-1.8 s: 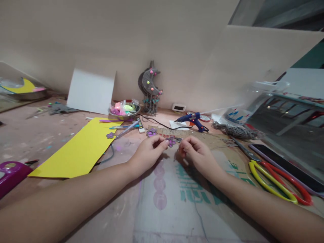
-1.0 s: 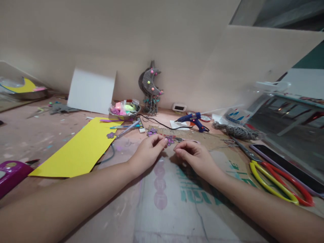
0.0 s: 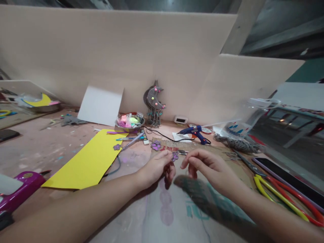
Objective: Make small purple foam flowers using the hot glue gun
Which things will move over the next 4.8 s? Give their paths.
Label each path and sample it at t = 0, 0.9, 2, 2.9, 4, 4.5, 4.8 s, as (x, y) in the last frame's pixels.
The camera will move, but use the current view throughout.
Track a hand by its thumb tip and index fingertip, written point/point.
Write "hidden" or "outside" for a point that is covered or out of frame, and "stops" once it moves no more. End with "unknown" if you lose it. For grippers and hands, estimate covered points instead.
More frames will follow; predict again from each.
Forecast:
small purple foam flower: (175, 157) (167, 143) (161, 146) (168, 150) (176, 162) (175, 163) (177, 161)
short piece of gray yarn: (189, 161) (179, 154) stops
left hand: (175, 152)/(173, 161) (166, 142)/(164, 151) (161, 143)/(160, 150) (167, 148)/(166, 156) (176, 163)/(174, 167) (174, 158)/(173, 164) (176, 162)/(174, 165)
right hand: (189, 159)/(186, 167) (231, 143)/(228, 156) (185, 194)/(174, 176) (174, 176)/(175, 185) (180, 159)/(179, 163) (178, 162)/(178, 168) (180, 160)/(180, 168)

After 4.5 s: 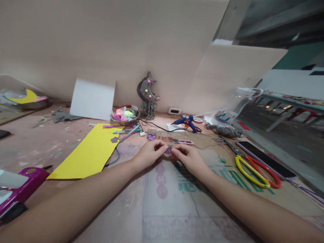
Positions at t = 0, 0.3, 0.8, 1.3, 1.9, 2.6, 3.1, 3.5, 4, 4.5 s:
pink thread snips: (184, 142) (184, 142) (184, 142) (184, 142) (184, 142) (184, 142) (184, 142) (178, 137) (188, 123) (179, 148)
right hand: (172, 150)/(172, 154) (173, 148)/(173, 155) (172, 150)/(172, 153) (173, 152)/(173, 153) (172, 150)/(172, 155) (172, 151)/(172, 155) (184, 136)/(181, 136) (179, 139)/(177, 139) (190, 124)/(184, 122) (184, 153)/(176, 144)

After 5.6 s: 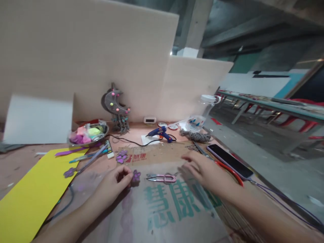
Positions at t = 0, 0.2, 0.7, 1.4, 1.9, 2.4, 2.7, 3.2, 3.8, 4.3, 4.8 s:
small purple foam flower: (136, 176) (138, 177) (137, 176) (137, 179) (140, 180) (148, 193) (154, 183) (153, 183) (152, 184) (153, 182) (152, 178)
smartphone in purple case: (229, 161) (229, 161) (226, 150) (215, 171) stops
left hand: (134, 173)/(131, 179) (134, 173)/(131, 179) (134, 174)/(132, 179) (136, 177)/(131, 183) (139, 179)/(134, 186) (151, 189)/(144, 198) (153, 183)/(151, 190) (150, 184)/(150, 186) (150, 183)/(149, 186) (150, 182)/(149, 187) (147, 175)/(149, 177)
right hand: (188, 164)/(183, 158) (223, 158)/(220, 153) (223, 158)/(227, 156) (231, 163)/(224, 168) (168, 184)/(163, 174) (153, 187)/(149, 191) (157, 178)/(156, 185) (156, 180)/(154, 185) (156, 182)/(154, 184) (155, 183)/(155, 183) (161, 171)/(158, 173)

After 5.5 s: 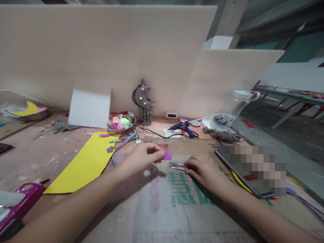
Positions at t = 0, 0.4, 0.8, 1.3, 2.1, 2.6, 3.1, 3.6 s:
small purple foam flower: (167, 155) (168, 162) (173, 166) (163, 157) (161, 155) stops
blue hot glue gun: (182, 126) (182, 126) (182, 126) (182, 126) (191, 149) (189, 161) stops
left hand: (165, 153)/(164, 159) (166, 161)/(168, 165) (170, 169)/(173, 173) (161, 157)/(158, 162) (157, 155)/(156, 158) stops
right hand: (185, 170)/(183, 168) (180, 163)/(177, 163) (175, 166)/(174, 172) unknown

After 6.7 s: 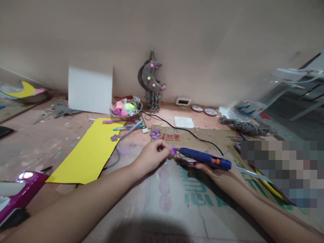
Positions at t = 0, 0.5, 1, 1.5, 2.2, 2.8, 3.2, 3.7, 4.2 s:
small purple foam flower: (173, 151) (172, 148) (171, 145) (172, 147) (172, 147) (172, 144) (176, 140) (186, 160) (179, 152)
short piece of gray yarn: hidden hidden hidden (216, 161) (210, 155) (205, 150) (209, 152) (190, 143) (193, 143)
blue hot glue gun: hidden (206, 158) (211, 123) (196, 115) stops
left hand: (169, 150)/(168, 153) (168, 148)/(167, 152) (167, 145)/(165, 148) (168, 146)/(166, 150) (168, 147)/(167, 150) (168, 143)/(166, 148) (171, 139)/(171, 144) (184, 158)/(183, 162) (176, 150)/(176, 156)

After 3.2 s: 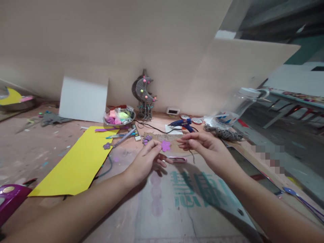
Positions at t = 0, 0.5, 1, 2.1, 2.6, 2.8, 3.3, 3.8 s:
small purple foam flower: (166, 146) (174, 163) (169, 156) stops
short piece of gray yarn: (192, 155) (177, 147) (180, 148) (186, 149) stops
left hand: (162, 145)/(162, 150) (173, 161)/(172, 165) (166, 154)/(166, 160) (165, 154)/(164, 158) (167, 154)/(169, 159) (168, 155)/(169, 160) (168, 155)/(168, 162) (169, 155)/(169, 159)
right hand: (189, 139)/(184, 138) (183, 144)/(176, 134) (184, 150)/(179, 136) (171, 160)/(172, 166) (170, 159)/(174, 165) (170, 160)/(171, 165) stops

